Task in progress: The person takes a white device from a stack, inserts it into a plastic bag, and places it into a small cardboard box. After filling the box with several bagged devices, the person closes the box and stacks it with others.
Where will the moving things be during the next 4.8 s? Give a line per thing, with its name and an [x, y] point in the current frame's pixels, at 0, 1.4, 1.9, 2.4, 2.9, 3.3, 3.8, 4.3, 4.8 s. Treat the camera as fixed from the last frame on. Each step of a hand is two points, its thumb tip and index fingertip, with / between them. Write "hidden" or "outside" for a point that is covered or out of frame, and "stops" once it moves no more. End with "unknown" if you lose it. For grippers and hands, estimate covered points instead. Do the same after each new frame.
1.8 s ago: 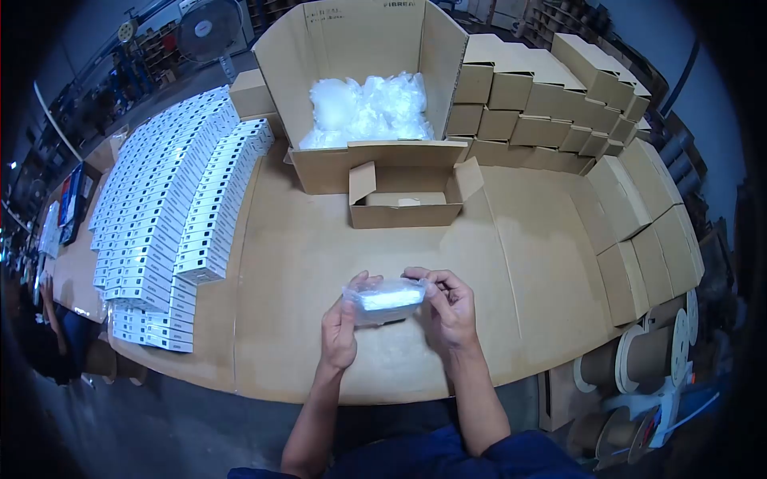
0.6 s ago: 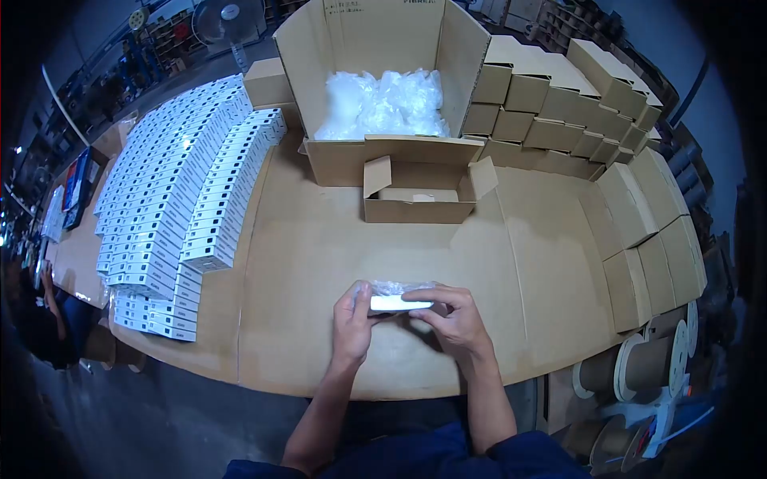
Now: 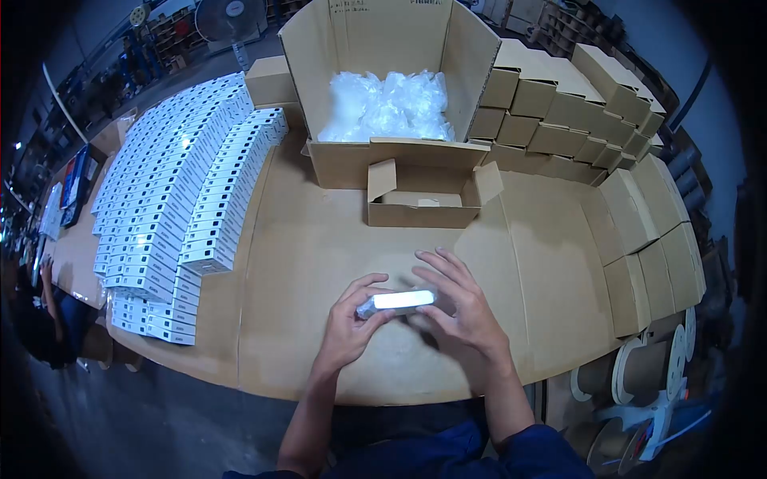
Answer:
white device in clear plastic bag: [399, 302] [467, 189] stops
white square device: hidden hidden [189, 254] [182, 259] [203, 272] [332, 131] [428, 77] [439, 76] [424, 194]
clear plastic bag: hidden hidden hidden hidden hidden hidden [390, 101] [394, 88] [402, 257]
left hand: [389, 310]/[391, 298] [383, 256]/[381, 205] [280, 286]/[260, 255] [209, 285]/[192, 259] [220, 298]/[212, 283] [291, 179]/[291, 158] [385, 110]/[376, 107] [354, 65]/[356, 79] [392, 227]/[382, 221]
right hand: [423, 310]/[417, 281] [473, 199]/[475, 200] [336, 241]/[321, 215] [232, 258]/[204, 229] [243, 265]/[234, 224] [355, 154]/[337, 151] [411, 96]/[419, 89] [431, 80]/[431, 107] [431, 226]/[433, 229]

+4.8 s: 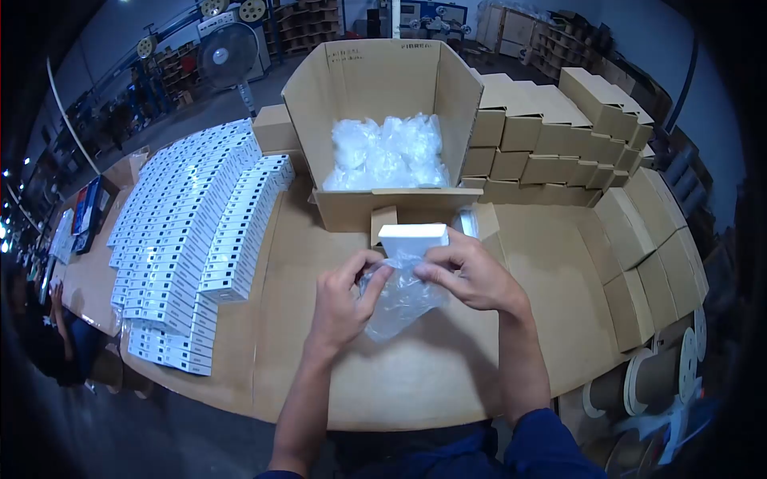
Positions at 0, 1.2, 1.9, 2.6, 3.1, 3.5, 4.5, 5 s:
white square device: [413, 243] [427, 342] [437, 342] [467, 311] [428, 323] [409, 323] [377, 308] [386, 316]
clear plastic bag: [399, 297] [408, 344] [411, 338] [408, 356] [403, 358] [404, 362] [385, 357] [391, 354]
left hand: [389, 271]/[381, 266] [410, 343]/[403, 337] [397, 350]/[390, 330] [413, 363]/[401, 340] [412, 360]/[400, 337] [411, 360]/[396, 332] [357, 329]/[370, 317] [360, 333]/[372, 317]
right hand: [422, 269]/[426, 271] [415, 359]/[417, 354] [436, 346]/[427, 350] [476, 329]/[503, 302] [448, 330]/[436, 325] [420, 342]/[416, 324] [417, 339]/[413, 317] [419, 322]/[418, 318]

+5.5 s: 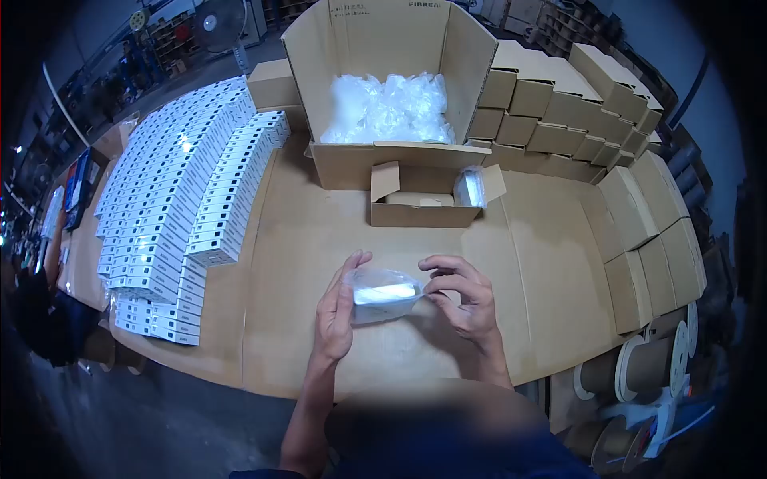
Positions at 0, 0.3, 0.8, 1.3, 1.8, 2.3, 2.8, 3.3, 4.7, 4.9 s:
white square device: [385, 296] [391, 290] [393, 301] [399, 300] [401, 301] [397, 283] [464, 175] [461, 183] stops
clear plastic bag: [383, 296] [387, 290] [393, 300] [397, 296] [401, 302] [393, 283] [464, 175] [461, 183] stops
left hand: [343, 282]/[357, 254] [342, 284]/[364, 259] [375, 294]/[391, 293] [368, 286]/[384, 288] [378, 302]/[382, 277] [391, 291]/[387, 261] [376, 252]/[383, 206] [375, 252]/[379, 205] [211, 281]/[206, 261] [221, 285]/[214, 264]
right hand: [430, 293]/[426, 287] [412, 304]/[416, 267] [411, 300]/[406, 300] [409, 318]/[400, 302] [411, 313]/[409, 292] [427, 297]/[426, 285] [475, 197]/[481, 194] [464, 193]/[470, 192] [242, 259]/[217, 224] [247, 259]/[246, 224]

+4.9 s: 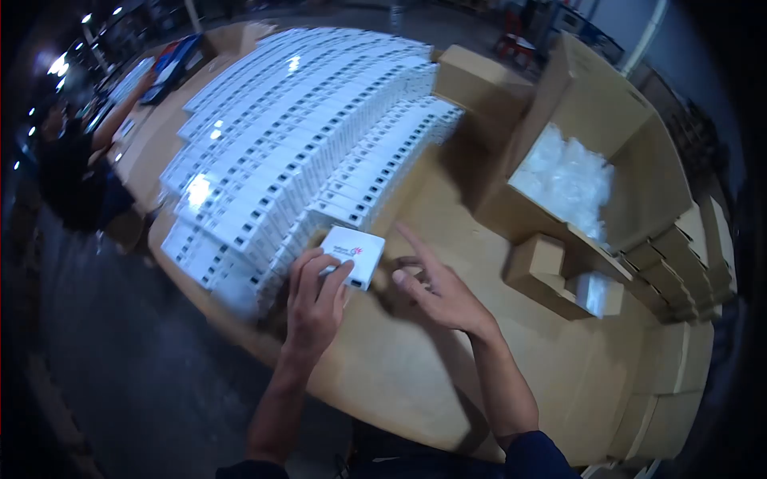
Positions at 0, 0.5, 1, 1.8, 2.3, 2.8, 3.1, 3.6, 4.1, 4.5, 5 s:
white square device: [351, 256] [619, 216] [631, 197] [611, 328] [589, 358] [591, 341] [537, 370] [553, 369] [551, 372] [549, 367] [594, 381]
clear plastic bag: hidden hidden [586, 179] [588, 346] [550, 370] [535, 375] [526, 362] [534, 371] [519, 365] [515, 372] [518, 387]
left hand: [341, 285]/[351, 265] [565, 205]/[571, 197] [580, 177]/[573, 170] [599, 353]/[617, 331] [544, 348]/[538, 343] [528, 360]/[524, 346] [521, 364]/[517, 348] [535, 398]/[549, 375] [528, 374]/[518, 349] [521, 393]/[518, 358] [518, 406]/[521, 370]
right hand: [397, 280]/[403, 232] [619, 227]/[607, 218] [616, 203]/[622, 186] [587, 355]/[591, 353] [576, 374]/[565, 382] [572, 355]/[576, 348] [518, 379]/[519, 372] [536, 384]/[535, 381] [533, 383]/[529, 379] [529, 382]/[529, 375] [568, 405]/[582, 404]

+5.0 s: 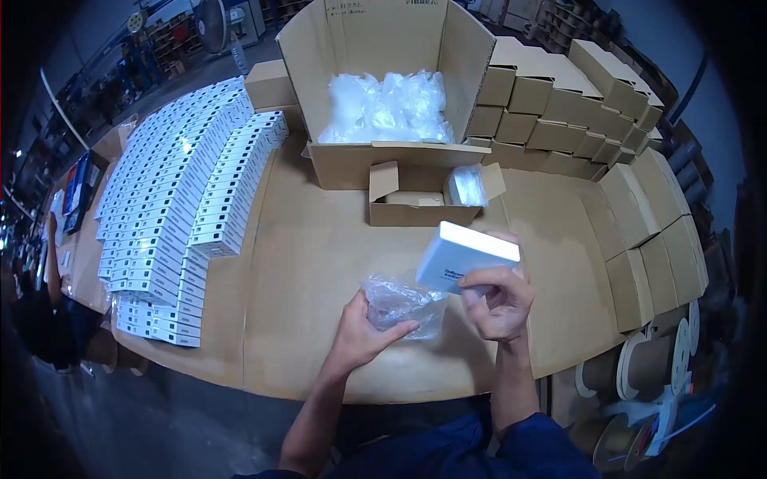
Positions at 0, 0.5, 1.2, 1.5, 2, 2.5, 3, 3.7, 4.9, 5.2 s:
white square device: [467, 260] [445, 261] [405, 270] [386, 277] [382, 282] [384, 298] [399, 302] [382, 306] [454, 179] [449, 177]
clear plastic bag: [404, 307] [394, 303] [394, 306] [385, 301] [382, 295] [386, 295] [399, 297] [382, 302] [454, 179] [449, 177]
left hand: [416, 325]/[399, 290] [407, 323]/[391, 284] [402, 316]/[385, 290] [359, 286]/[372, 273] [342, 285]/[358, 265] [349, 283]/[371, 274] [376, 296]/[383, 283] [350, 285]/[361, 291] [367, 249]/[372, 206] [366, 244]/[375, 203]
right hand: [452, 299]/[467, 290] [416, 318]/[443, 286] [441, 290]/[401, 259] [408, 292]/[407, 243] [415, 283]/[418, 277] [411, 279]/[416, 280] [428, 276]/[434, 276] [401, 317]/[393, 294] [469, 207]/[475, 200] [460, 200]/[465, 193]

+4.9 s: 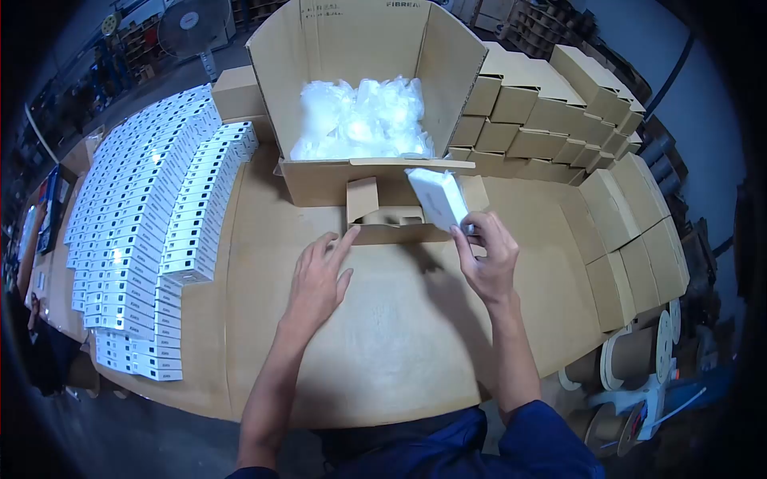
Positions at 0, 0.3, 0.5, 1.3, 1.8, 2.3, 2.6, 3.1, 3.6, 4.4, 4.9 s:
white square device: hidden hidden hidden hidden [174, 273] [168, 280] [173, 287] [237, 236] [424, 76] [407, 73] [413, 67]
left hand: [347, 273]/[352, 229] [346, 267]/[354, 224] [348, 267]/[354, 224] [353, 270]/[354, 224] [236, 309]/[223, 286] [194, 299]/[180, 275] [188, 298]/[178, 277] [243, 284]/[239, 258] [361, 127]/[371, 112] [362, 65]/[362, 77] [357, 48]/[336, 53]
right hand: [455, 229]/[463, 222] [444, 219]/[450, 212] [441, 214]/[448, 207] [430, 222]/[440, 204] [297, 280]/[289, 226] [220, 274]/[191, 238] [226, 275]/[194, 240] [255, 244]/[241, 236] [420, 83]/[410, 79] [379, 74]/[385, 75] [394, 81]/[402, 86]

